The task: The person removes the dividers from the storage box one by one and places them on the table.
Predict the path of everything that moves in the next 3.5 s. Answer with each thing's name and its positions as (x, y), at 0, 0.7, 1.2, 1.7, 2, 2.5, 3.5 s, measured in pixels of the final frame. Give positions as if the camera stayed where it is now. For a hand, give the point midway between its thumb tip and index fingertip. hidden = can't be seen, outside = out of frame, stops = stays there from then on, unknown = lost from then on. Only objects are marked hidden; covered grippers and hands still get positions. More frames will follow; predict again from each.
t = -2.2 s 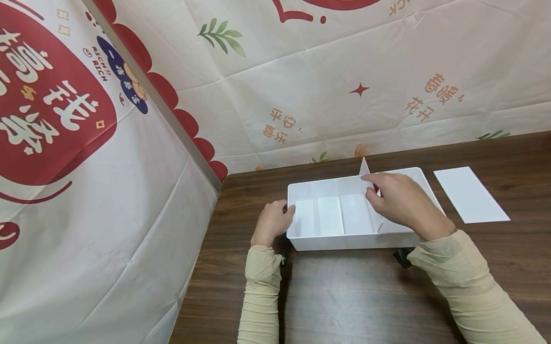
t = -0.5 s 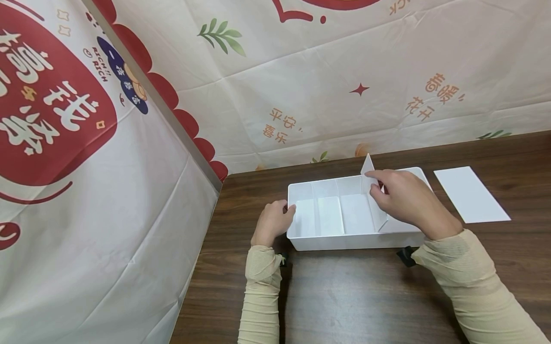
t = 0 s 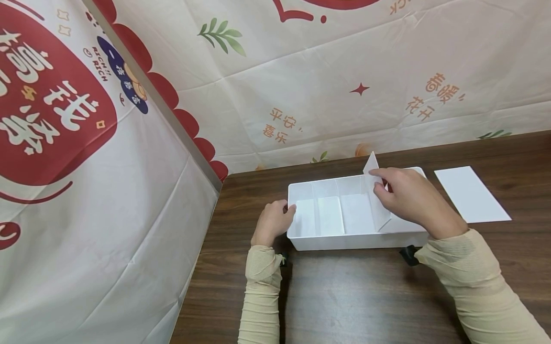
white plastic divider: (377, 191) (383, 187) (385, 185) (388, 184) (389, 184) (393, 183) (405, 178)
right hand: (382, 178) (390, 174) (392, 173) (395, 172) (396, 172) (399, 171) (414, 164)

